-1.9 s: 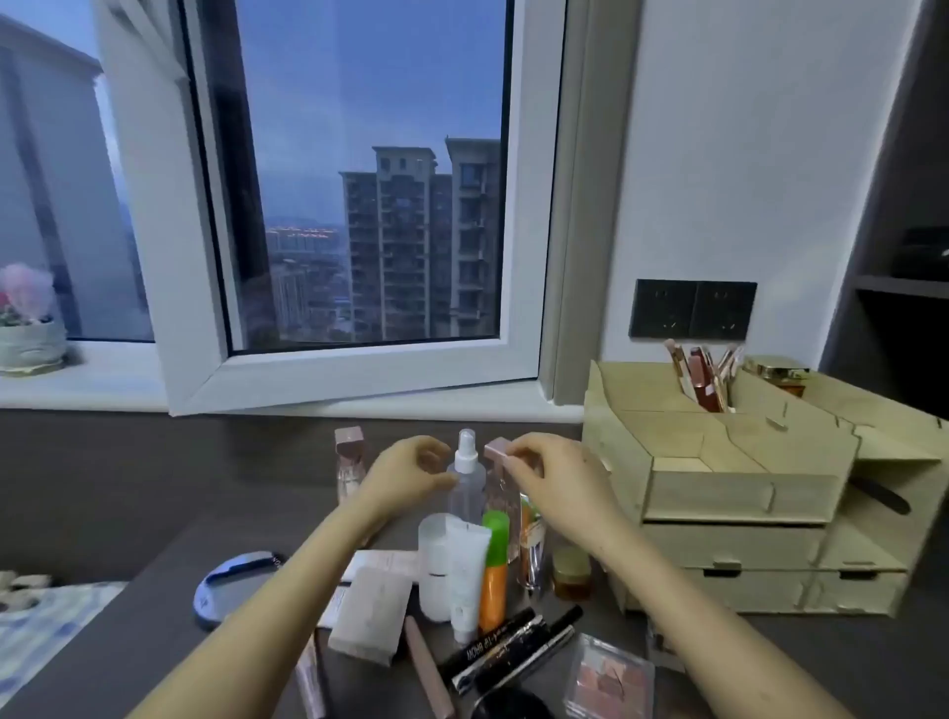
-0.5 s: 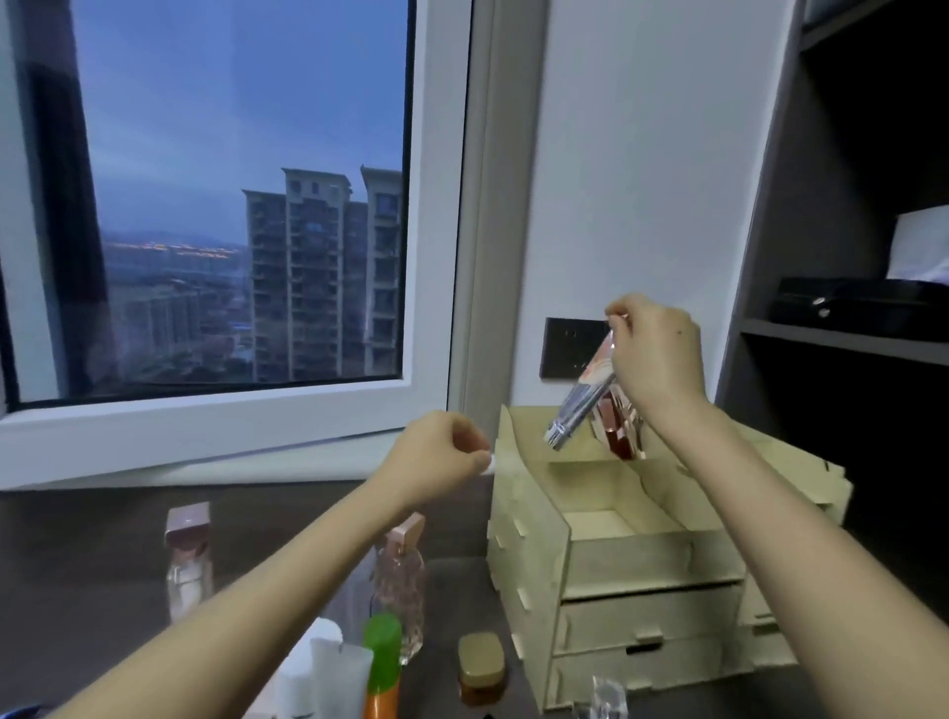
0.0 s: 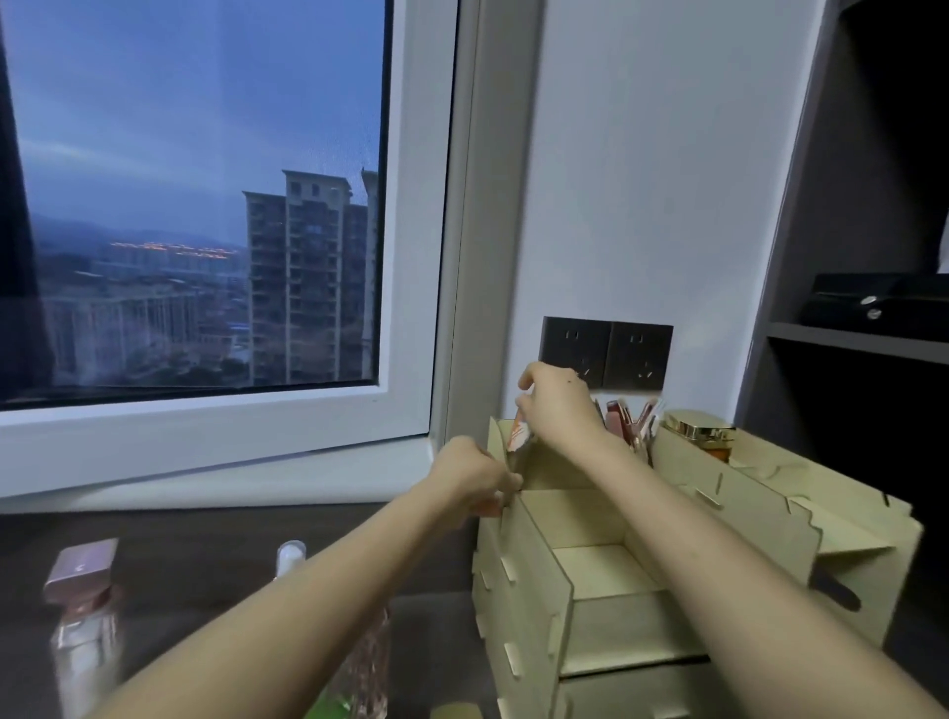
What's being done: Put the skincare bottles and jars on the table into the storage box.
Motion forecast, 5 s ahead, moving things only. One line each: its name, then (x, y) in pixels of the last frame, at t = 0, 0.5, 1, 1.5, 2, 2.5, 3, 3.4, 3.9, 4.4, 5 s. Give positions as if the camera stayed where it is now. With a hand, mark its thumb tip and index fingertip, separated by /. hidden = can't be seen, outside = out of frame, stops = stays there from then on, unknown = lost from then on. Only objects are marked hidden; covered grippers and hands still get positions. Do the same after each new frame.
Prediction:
plain white squeeze tube: outside outside outside outside (587, 393) (529, 440) (532, 431) stops
left hand: (522, 480)/(506, 475) (512, 476)/(504, 477) (375, 499)/(389, 496) (180, 706)/(220, 685) (498, 521)/(498, 530) (539, 511)/(530, 519) (476, 529)/(470, 514) outside outside outside outside
right hand: (528, 394)/(522, 386) (490, 395)/(511, 425) (418, 579)/(420, 584) outside (647, 350)/(635, 387) (555, 403)/(555, 424) (527, 405)/(524, 402) outside outside outside outside

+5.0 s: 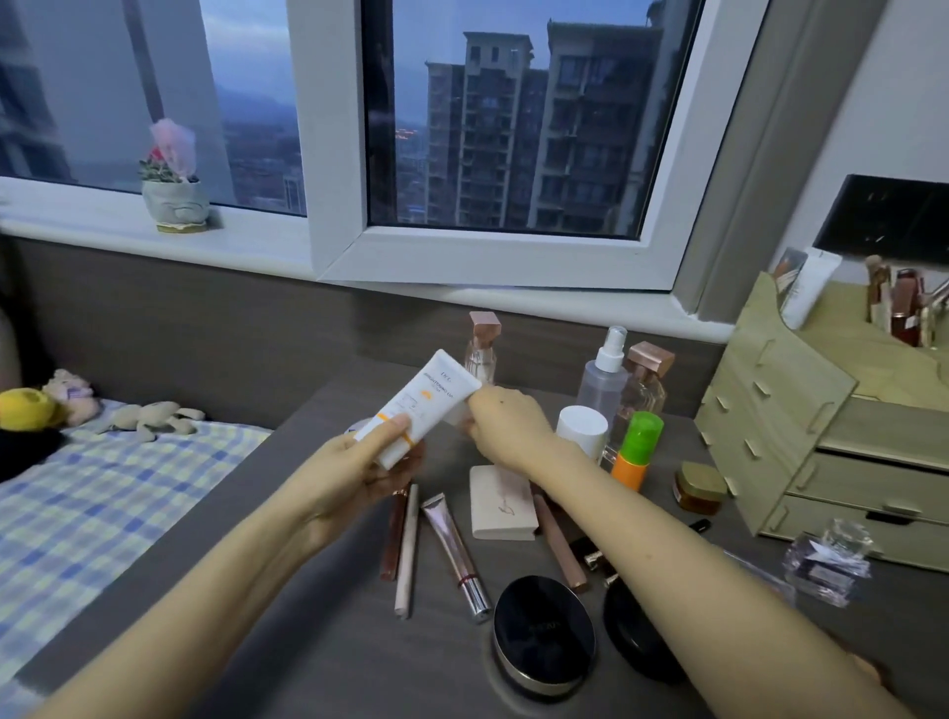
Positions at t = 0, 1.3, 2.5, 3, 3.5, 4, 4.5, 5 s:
white sunscreen tube with orange stripe: (420, 408) (769, 252) outside (854, 301) (868, 310) stops
pale pink tube with white cap: (458, 417) (876, 282) (854, 302) (838, 306) stops
left hand: (410, 417)/(424, 430) (747, 253)/(763, 268) (875, 273)/(871, 283) (805, 307)/(828, 309) (779, 267)/(820, 265) (606, 352)/(634, 353) (529, 456)/(510, 431) (597, 469)/(575, 424)
right hand: (477, 416)/(473, 406) (937, 248)/(926, 258) outside (857, 286)/(861, 294) (913, 295)/(886, 277) (666, 455)/(654, 447) (586, 469)/(593, 456) (540, 522)/(560, 506)

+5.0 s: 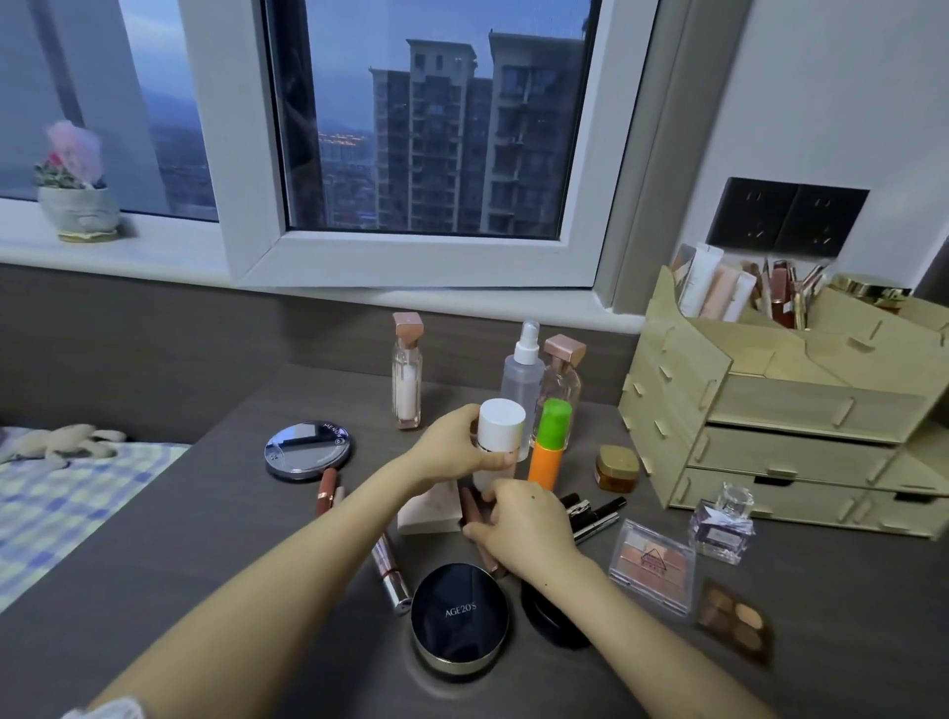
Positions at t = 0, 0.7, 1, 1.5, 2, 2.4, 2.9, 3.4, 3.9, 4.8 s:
white cylindrical bottle: (498, 442) (517, 351) (660, 348) (801, 252) (774, 282) (759, 288) (757, 298) (754, 303) stops
dusty pink mascara tube: (479, 529) (582, 431) (788, 397) (942, 399) (919, 393) (912, 394) (919, 321) (835, 289) hidden hidden
left hand: (516, 458)/(498, 416) (539, 335)/(536, 335) (698, 333)/(683, 325) (842, 252)/(795, 219) (802, 285)/(781, 237) (797, 286)/(775, 238) (791, 300)/(789, 250) (792, 315)/(771, 271) (797, 287)/(772, 265) (732, 283)/(750, 270)
right hand: (463, 512)/(484, 496) (572, 417)/(569, 424) (741, 363)/(730, 358) (889, 368)/(884, 355) (876, 368)/(867, 362) (869, 369)/(862, 362) (907, 281)/(890, 291) (831, 267)/(832, 258) (795, 306)/(794, 310) (743, 279)/(745, 277)

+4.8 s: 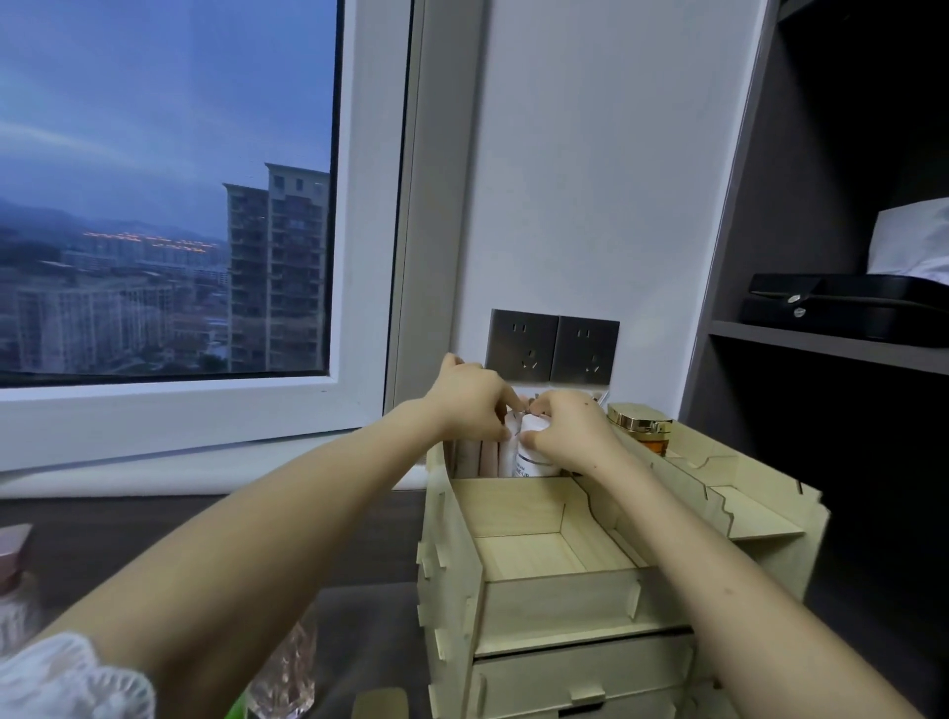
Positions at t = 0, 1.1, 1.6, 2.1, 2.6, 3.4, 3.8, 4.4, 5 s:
plain white squeeze tube: (469, 447) (469, 447) (469, 447) (465, 433) (460, 443) (463, 365) (428, 316) (425, 321) (492, 328)
white sunscreen tube with orange stripe: (508, 452) (508, 452) (508, 452) (508, 452) (501, 443) (518, 319) (470, 429) (466, 444) (466, 444)
left hand: (510, 424)/(529, 405) (524, 395)/(513, 397) (508, 395)/(509, 398) (489, 381)/(475, 383) (490, 400)/(481, 380) (486, 315)/(477, 295) (448, 257)/(437, 236) (445, 258)/(437, 237) (516, 268)/(509, 248)
right hand: (519, 420)/(525, 414) (531, 435)/(524, 403) (490, 414)/(509, 416) (490, 385)/(522, 404) (520, 408)/(517, 408) (576, 274)/(569, 294) (496, 377)/(497, 389) (501, 396)/(489, 385) (541, 366)/(520, 378)

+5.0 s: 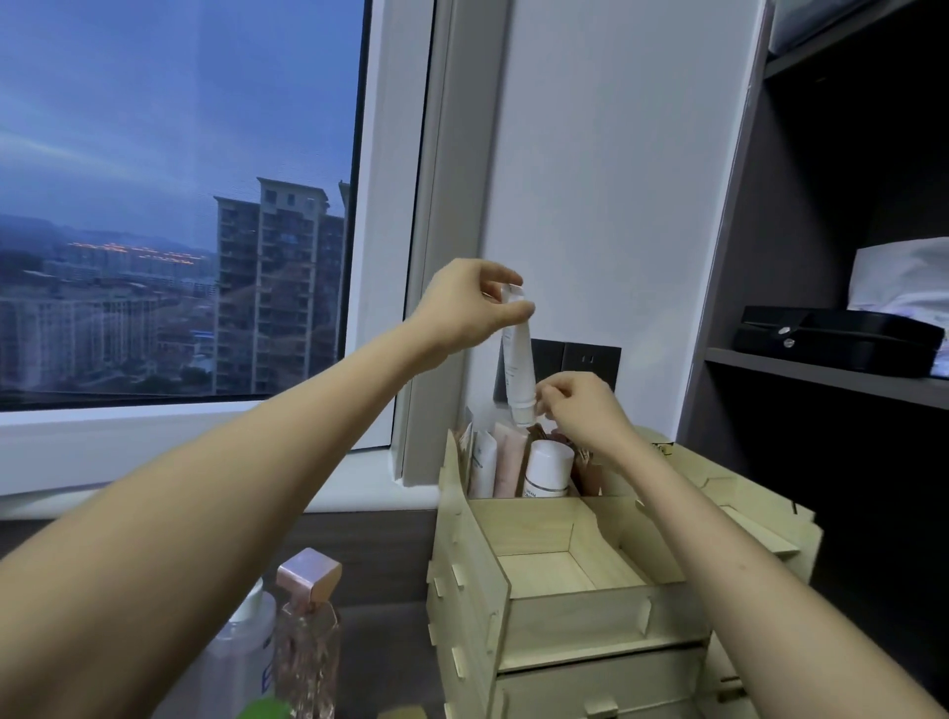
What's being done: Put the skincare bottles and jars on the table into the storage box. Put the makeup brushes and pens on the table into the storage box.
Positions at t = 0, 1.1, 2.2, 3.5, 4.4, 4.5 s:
plain white squeeze tube: (517, 360) (531, 391) hidden (526, 430) stops
slim metallic pink tube with silver cap: hidden hidden hidden outside (575, 453) (537, 435)
red-brown makeup pen: hidden hidden hidden outside (253, 583) (329, 528)
left hand: (534, 302)/(525, 282) (499, 408)/(489, 428) (424, 442)/(432, 434) outside (282, 584)/(286, 586) (357, 525)/(358, 526)
right hand: (552, 391)/(531, 402) (522, 411)/(524, 408) (472, 486)/(440, 483) outside (555, 446)/(558, 444) (525, 429)/(528, 431)

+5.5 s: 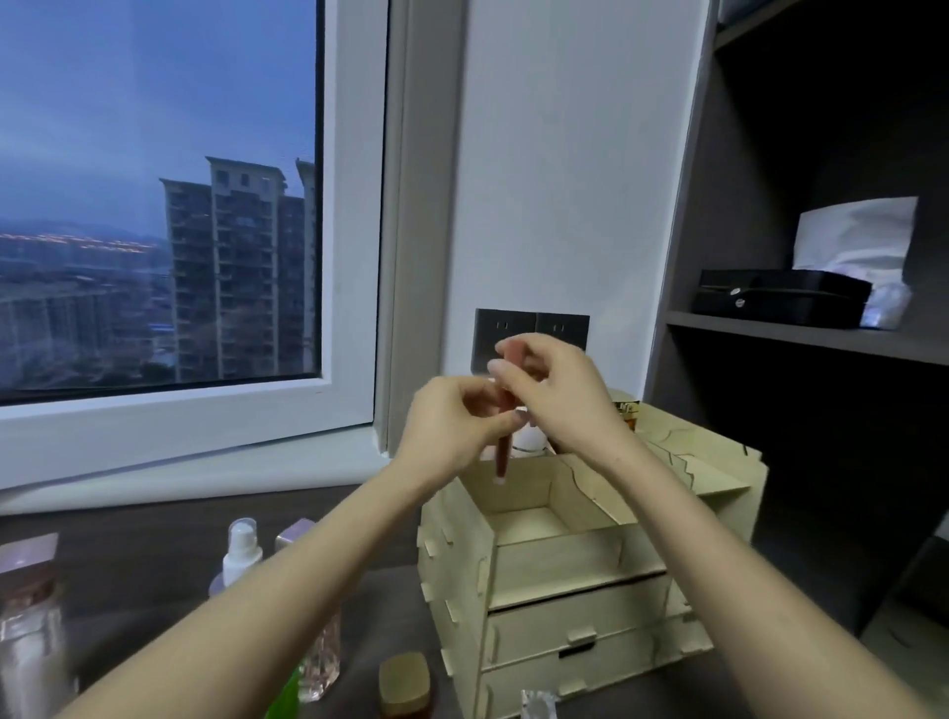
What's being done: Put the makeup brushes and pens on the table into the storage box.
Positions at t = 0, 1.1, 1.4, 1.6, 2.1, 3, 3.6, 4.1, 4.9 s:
thin silver makeup pencil: outside outside outside outside outside (677, 479) hidden hidden hidden
shiny chrome makeup pen: outside outside outside outside outside outside (514, 432) (567, 393) hidden
left hand: (527, 410)/(522, 408) (405, 426)/(417, 426) (376, 481)/(387, 484) (342, 615)/(354, 623) outside outside (489, 462)/(484, 483) (503, 454)/(497, 431) (428, 553)/(444, 547)
right hand: (492, 358)/(490, 349) (581, 413)/(579, 390) (438, 532)/(435, 539) outside outside (723, 431)/(697, 453) (586, 427)/(582, 440) (577, 359)/(576, 356) (579, 410)/(572, 391)

